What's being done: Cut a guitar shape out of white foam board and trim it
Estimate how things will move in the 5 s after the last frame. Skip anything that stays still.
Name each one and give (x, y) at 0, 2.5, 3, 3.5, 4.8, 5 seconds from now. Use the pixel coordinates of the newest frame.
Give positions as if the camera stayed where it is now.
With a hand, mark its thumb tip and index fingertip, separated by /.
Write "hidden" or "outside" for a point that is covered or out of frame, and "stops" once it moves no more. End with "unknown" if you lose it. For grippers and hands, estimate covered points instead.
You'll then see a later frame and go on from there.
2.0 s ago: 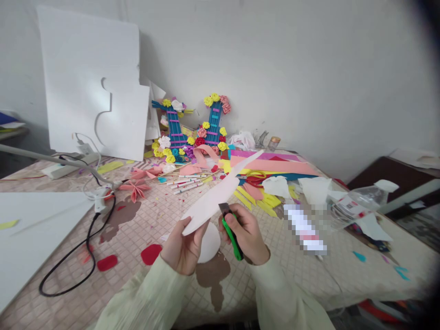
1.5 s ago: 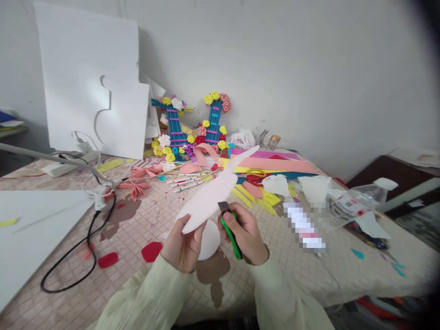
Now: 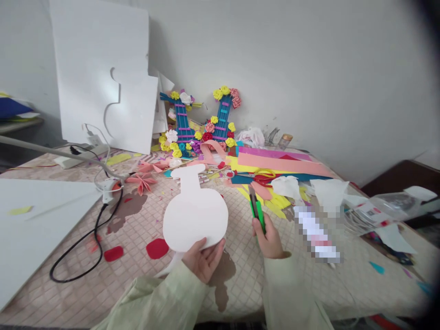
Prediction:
white foam guitar cutout: (195, 213) (157, 238) (136, 214) (169, 179) (171, 155) (172, 151)
green and black utility knife: (257, 210) (277, 197) (272, 199) (263, 176) (260, 210) (251, 211)
right hand: (255, 220)/(253, 216) (263, 211)/(269, 201) (260, 204)/(267, 204) (264, 175)/(271, 168) (240, 194)/(245, 191) (233, 195)/(238, 194)

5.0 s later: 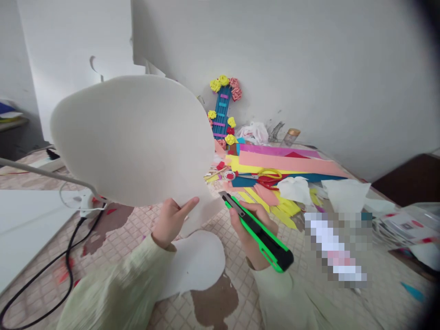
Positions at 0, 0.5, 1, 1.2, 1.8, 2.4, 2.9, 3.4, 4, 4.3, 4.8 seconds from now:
white foam guitar cutout: (155, 154) (159, 152) (163, 147) (163, 146) (160, 146) (156, 146) (148, 126) (212, 182) (210, 187) (211, 186) (209, 182)
green and black utility knife: (258, 232) (255, 229) (256, 228) (256, 226) (256, 231) (254, 235) (302, 213) (278, 199) (237, 239) (235, 242) (228, 245)
left hand: (199, 199)/(177, 216) (200, 203)/(178, 218) (203, 206)/(182, 221) (204, 206)/(182, 220) (204, 206)/(181, 221) (205, 207)/(181, 223) (200, 206)/(174, 220) (206, 211)/(209, 193) (205, 211)/(212, 206) (206, 213)/(212, 206) (204, 212)/(209, 201)
right hand: (234, 210)/(240, 207) (232, 209)/(237, 209) (234, 210)/(239, 211) (235, 210)/(238, 211) (234, 213)/(238, 215) (231, 215)/(236, 217) (283, 199)/(285, 186) (285, 203)/(286, 191) (245, 251)/(236, 240) (235, 239)/(232, 247) (225, 244)/(227, 244)

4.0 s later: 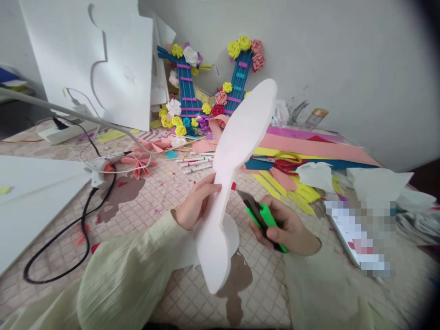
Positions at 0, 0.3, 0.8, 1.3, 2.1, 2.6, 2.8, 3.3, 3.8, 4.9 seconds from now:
white foam guitar cutout: (230, 160) (232, 159) (231, 155) (231, 152) (224, 145) (232, 161) (239, 173) (240, 179) (238, 179) (241, 182)
green and black utility knife: (261, 218) (256, 221) (248, 223) (243, 225) (265, 203) (255, 208) (262, 207) (263, 194) (258, 199) (255, 202)
left hand: (224, 187)/(231, 182) (225, 189)/(232, 182) (224, 187)/(228, 176) (223, 186)/(223, 173) (219, 183)/(220, 167) (229, 186)/(231, 178) (236, 194)/(238, 189) (240, 193)/(239, 198) (240, 193)/(240, 197) (241, 197)/(239, 201)
right hand: (274, 230)/(259, 219) (258, 218)/(251, 226) (245, 223)/(245, 223) (242, 225)/(240, 228) (252, 214)/(260, 215) (252, 218)/(251, 220) (263, 204)/(260, 215) (264, 196)/(266, 210) (259, 196)/(262, 212) (258, 199)/(261, 216)

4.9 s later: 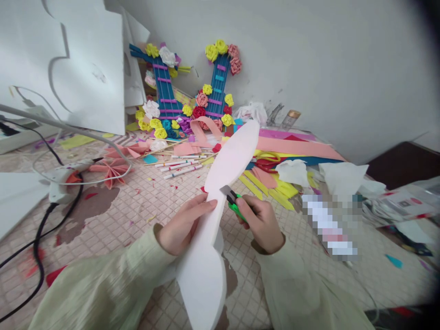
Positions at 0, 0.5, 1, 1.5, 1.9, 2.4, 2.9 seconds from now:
green and black utility knife: (235, 204) (235, 206) (232, 207) (232, 208) (230, 210) stops
right hand: (237, 201)/(242, 218) (236, 202)/(240, 220) (233, 206)/(240, 223) (232, 208)/(238, 224) (230, 211)/(239, 229) stops

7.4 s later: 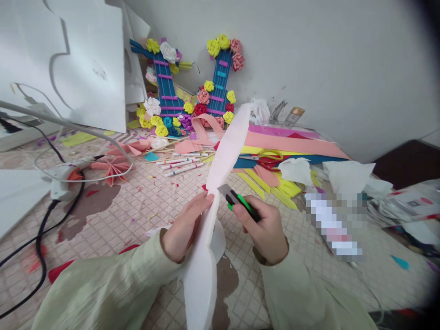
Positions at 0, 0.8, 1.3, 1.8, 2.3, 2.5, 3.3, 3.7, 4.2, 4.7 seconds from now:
green and black utility knife: (239, 203) (229, 215) (229, 213) (255, 220) (253, 217) (255, 214) (252, 216) (258, 213) (250, 216) (250, 200)
left hand: (217, 196)/(217, 206) (213, 196)/(216, 208) (211, 193)/(221, 200) (217, 199)/(223, 205) (219, 198)/(220, 188) (218, 198)/(219, 189) (218, 199)/(217, 185) (216, 197)/(216, 185) (219, 200)/(217, 184) (213, 191)/(216, 196)
right hand: (234, 208)/(241, 219) (223, 222)/(235, 231) (225, 219)/(231, 229) (225, 235)/(224, 225) (227, 224)/(229, 227) (229, 219)/(231, 225) (227, 221)/(227, 226) (232, 217)/(233, 224) (227, 225)/(229, 228) (235, 204)/(241, 197)

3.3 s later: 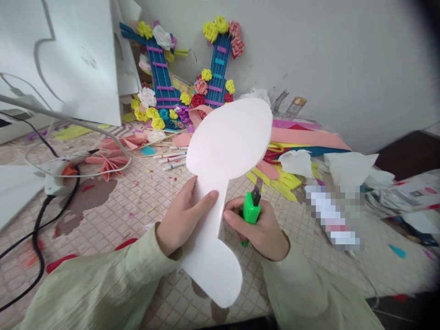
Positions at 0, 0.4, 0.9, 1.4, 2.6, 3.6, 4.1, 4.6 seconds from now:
white foam guitar cutout: (217, 174) (215, 172) (218, 175) (212, 170) (211, 174) (207, 171) (207, 170) (210, 172)
green and black utility knife: (251, 208) (257, 205) (249, 208) (249, 192) (229, 209) (224, 215) stops
left hand: (216, 191)/(215, 177) (213, 189)/(214, 178) (217, 192)/(215, 177) (211, 184)/(214, 189) (211, 184)/(212, 201) (209, 181)/(212, 195) (207, 181)/(213, 191) (210, 184)/(213, 197)
right hand: (225, 213)/(225, 218) (230, 210)/(232, 217) (225, 217)/(228, 221) (234, 197)/(240, 189) (224, 216)/(239, 226) (220, 222)/(233, 231) stops

